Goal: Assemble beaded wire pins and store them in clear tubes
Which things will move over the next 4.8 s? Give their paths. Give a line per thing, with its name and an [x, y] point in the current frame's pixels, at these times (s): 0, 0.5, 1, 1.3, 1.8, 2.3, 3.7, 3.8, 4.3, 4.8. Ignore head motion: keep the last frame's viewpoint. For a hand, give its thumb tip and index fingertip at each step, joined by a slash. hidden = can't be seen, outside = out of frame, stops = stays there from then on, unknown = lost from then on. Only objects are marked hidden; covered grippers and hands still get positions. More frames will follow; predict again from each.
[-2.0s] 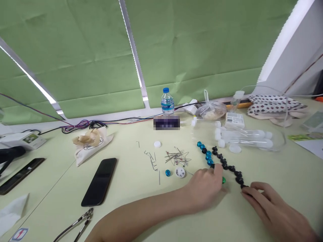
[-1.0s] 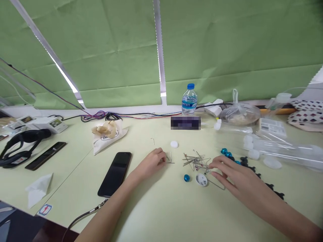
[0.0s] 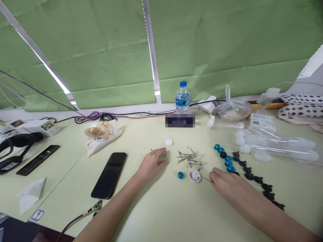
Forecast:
shiny blue bead: [181, 175] [181, 175] [181, 175] [181, 175] [181, 175] [181, 175] [181, 175] [181, 175] [181, 175] [210, 211]
left hand: [167, 160]/[167, 149] [197, 209]/[198, 209] [155, 154]/[157, 159] [160, 155]/[160, 154] [186, 174]/[187, 164] [184, 178]/[182, 181] [181, 157]/[183, 155] [177, 154]/[179, 152] [180, 177]/[182, 176] [218, 220]/[206, 212]
right hand: [227, 186]/[218, 190] [200, 207]/[205, 214] [207, 169]/[200, 167] [207, 171]/[203, 174] [210, 161]/[211, 168] [197, 175]/[195, 183] [200, 159]/[196, 161] [200, 160]/[195, 159] [201, 162]/[196, 163] [209, 211]/[212, 219]

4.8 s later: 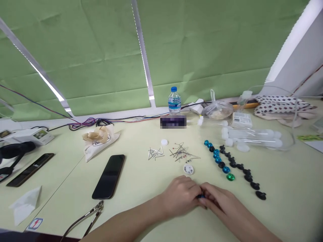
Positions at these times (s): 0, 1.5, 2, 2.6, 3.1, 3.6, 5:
shiny blue bead: [202, 196] [231, 180] hidden hidden [233, 184] stops
plain white cap: [165, 142] [165, 141] [168, 145] [212, 200] [257, 159] [246, 154] [246, 154]
left hand: [208, 202]/[198, 198] [163, 140]/[169, 142] [167, 145]/[173, 143] [208, 203]/[214, 194] [212, 235]/[222, 228] [214, 234]/[223, 227] unknown
right hand: [201, 195]/[203, 202] [233, 188]/[229, 179] [231, 189]/[226, 180] [216, 203]/[206, 188] [260, 156]/[263, 150] [263, 159]/[261, 159] [258, 142]/[251, 139]

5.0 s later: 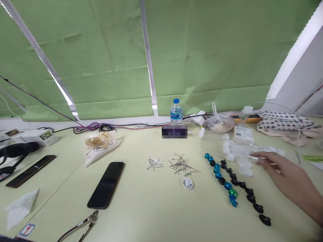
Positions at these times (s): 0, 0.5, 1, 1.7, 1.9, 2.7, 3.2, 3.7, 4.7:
shiny blue bead: [234, 203] [234, 203] [234, 203] [234, 203] [234, 203] [234, 203] [233, 203] [208, 204] [185, 191]
white cap holding small metal beads: [188, 183] [188, 183] [188, 183] [188, 183] [188, 183] [188, 183] [188, 183] [187, 188] [166, 195]
right hand: [259, 160]/[253, 156] [256, 151]/[250, 147] unknown

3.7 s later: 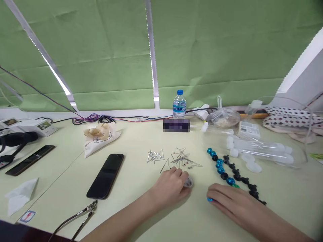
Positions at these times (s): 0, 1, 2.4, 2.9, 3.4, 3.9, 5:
shiny blue bead: [210, 199] [186, 186] stops
white cap holding small metal beads: [188, 182] [167, 189] stops
wire pin with small bead: [164, 166] hidden hidden [190, 169] [189, 171] [189, 173] [190, 176]
left hand: [187, 188]/[185, 183] [156, 171]/[161, 171] [186, 181]/[191, 188] [183, 179]/[190, 187] [183, 179]/[190, 186] [184, 181]/[190, 187] [162, 156]/[166, 159]
right hand: [212, 197]/[207, 200] [219, 164]/[215, 163] [208, 176]/[202, 179] [206, 178]/[201, 181] [205, 179]/[201, 182] [206, 176]/[202, 179] [207, 176]/[203, 177]

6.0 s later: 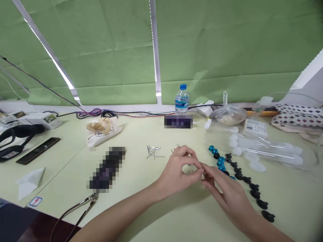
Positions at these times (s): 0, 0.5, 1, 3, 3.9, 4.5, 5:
white cap holding small metal beads: [166, 184] [166, 184] [176, 201] [183, 203] [180, 205] stops
wire pin with small bead: [189, 173] [189, 173] [189, 173] [189, 173] [189, 173] [190, 173] [174, 170]
thin silver wire pin: [195, 154] [217, 164] [193, 193] [187, 202] [195, 192] [200, 185] [193, 174]
left hand: [203, 169]/[206, 173] [177, 188]/[174, 172] [182, 220]/[181, 201] [188, 226]/[193, 204] [184, 222]/[188, 205] [183, 183]/[190, 179] [186, 182]/[184, 175]
right hand: [207, 180]/[201, 165] [221, 171]/[216, 169] [203, 194]/[199, 196] [195, 201]/[192, 208] [196, 187]/[198, 193] [203, 181]/[203, 186] [199, 177]/[199, 180]

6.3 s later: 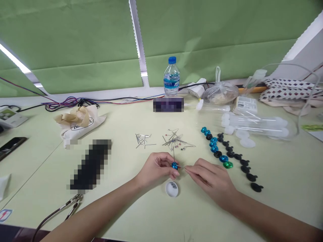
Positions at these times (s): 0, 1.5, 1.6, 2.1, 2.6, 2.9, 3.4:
shiny blue bead: [175, 166] [175, 162] [175, 162] [174, 162] [172, 163] [169, 161] [170, 165]
thin silver wire pin: [182, 167] [182, 166] [182, 164] [181, 162] [178, 165] stops
left hand: [181, 174]/[178, 168] [181, 165]/[181, 167] [181, 165]/[180, 166] [182, 168]/[181, 165] [180, 168]/[180, 166] [177, 164]/[176, 166] [178, 167]/[177, 171]
right hand: [192, 170]/[187, 173] [188, 164]/[188, 172] [189, 165]/[187, 171] [192, 168]/[185, 168] [185, 163]/[182, 172] [181, 165]/[178, 167] [185, 165]/[178, 168]

